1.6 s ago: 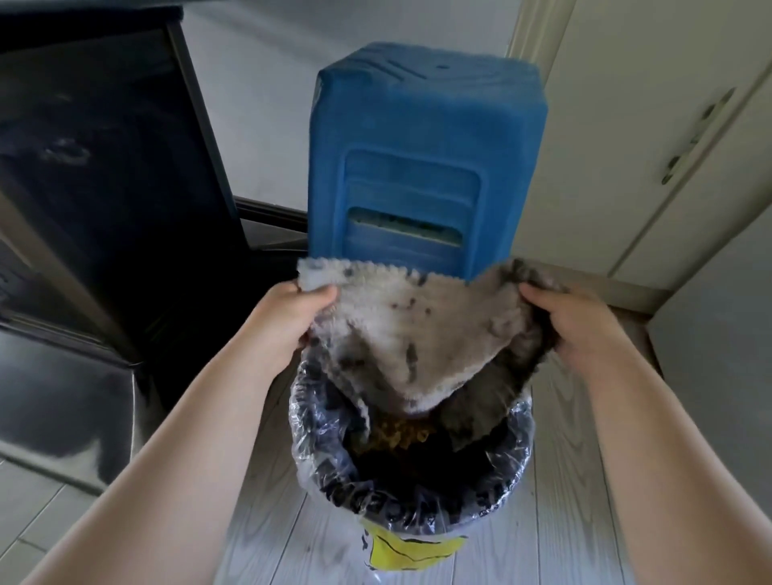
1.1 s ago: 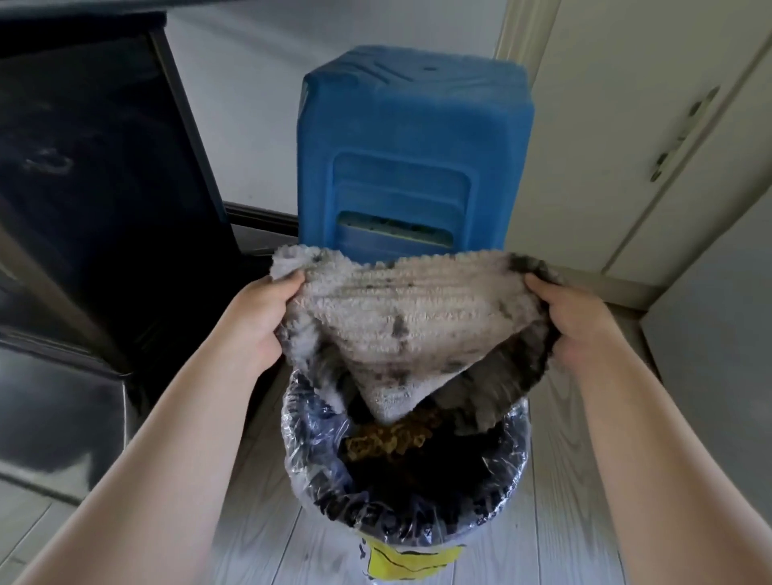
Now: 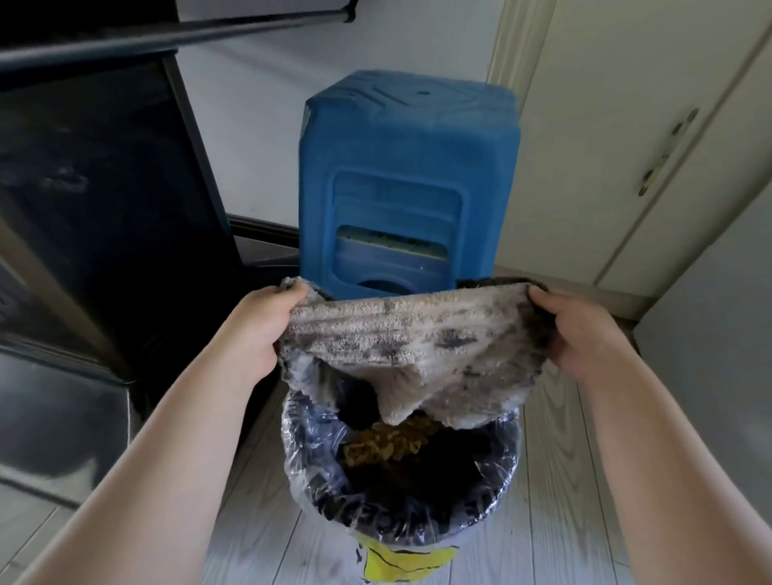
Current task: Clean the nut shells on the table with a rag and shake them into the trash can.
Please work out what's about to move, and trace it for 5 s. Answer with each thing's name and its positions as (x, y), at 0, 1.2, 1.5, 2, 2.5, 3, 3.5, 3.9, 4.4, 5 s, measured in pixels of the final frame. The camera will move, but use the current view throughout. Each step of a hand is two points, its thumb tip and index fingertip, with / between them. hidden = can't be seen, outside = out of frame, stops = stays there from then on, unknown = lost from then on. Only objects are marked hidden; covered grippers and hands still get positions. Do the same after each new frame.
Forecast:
stained gray rag: (413, 345) (398, 343) (406, 331) (417, 327) (422, 321) (548, 147) hidden hidden hidden hidden
left hand: (317, 290)/(324, 295) (271, 274)/(283, 289) (272, 252)/(281, 268) (294, 273)/(289, 273) (288, 253)/(280, 272) (369, 82)/(365, 87) unknown
right hand: (523, 287)/(514, 289) (518, 314)/(510, 310) (545, 294)/(540, 273) (534, 324)/(535, 303) (545, 279)/(550, 275) (707, 90)/(702, 100) unknown

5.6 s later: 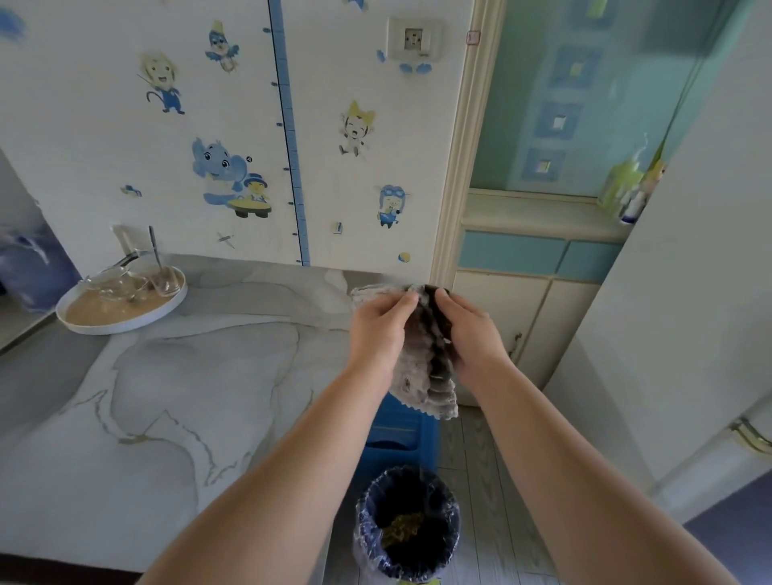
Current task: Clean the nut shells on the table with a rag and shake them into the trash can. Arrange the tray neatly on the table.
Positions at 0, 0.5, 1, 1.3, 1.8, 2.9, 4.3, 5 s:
stained gray rag: (422, 350) (392, 349) (268, 312) (230, 314) (292, 299) (337, 299) stops
round white-rimmed wooden tray with glassware: (122, 300) (122, 300) (122, 300) (122, 300) (122, 300) hidden (126, 299) (155, 314)
left hand: (417, 293)/(426, 296) (375, 307)/(390, 296) (232, 282)/(251, 299) (213, 281)/(211, 288) (275, 300)/(268, 287) (320, 295)/(311, 293) (72, 309)/(78, 305) (85, 327)/(98, 326)
right hand: (432, 292)/(415, 297) (397, 317)/(389, 295) (297, 276)/(288, 257) (236, 294)/(262, 286) (301, 299)/(323, 281) (346, 300)/(361, 289) (135, 325)/(155, 321) (117, 330)/(125, 325)

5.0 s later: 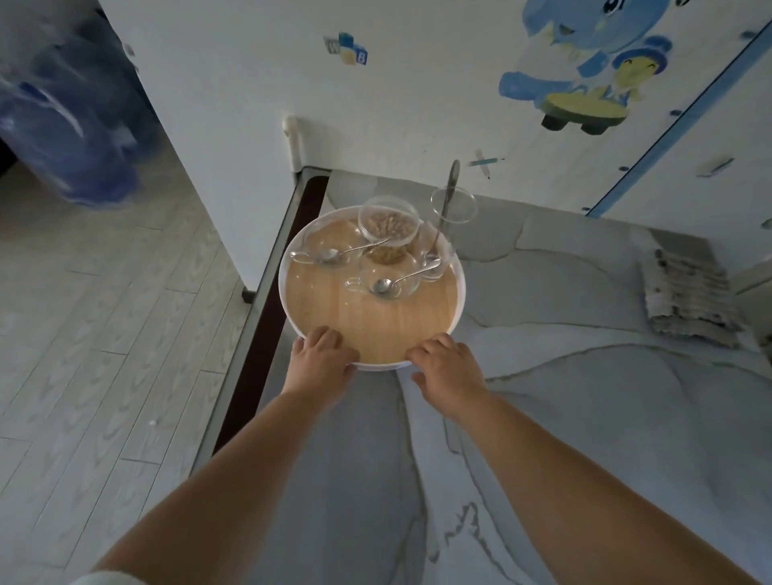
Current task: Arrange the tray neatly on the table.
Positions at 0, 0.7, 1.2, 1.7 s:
round white-rimmed wooden tray with glassware: (372, 289) (410, 294) (438, 265) (441, 250)
left hand: (353, 358)/(358, 348) (395, 390)/(395, 391) (435, 326)/(435, 323) (438, 308)/(437, 306)
right hand: (411, 368)/(406, 349) (465, 362)/(461, 365) (491, 336)/(486, 334) (499, 312)/(489, 306)

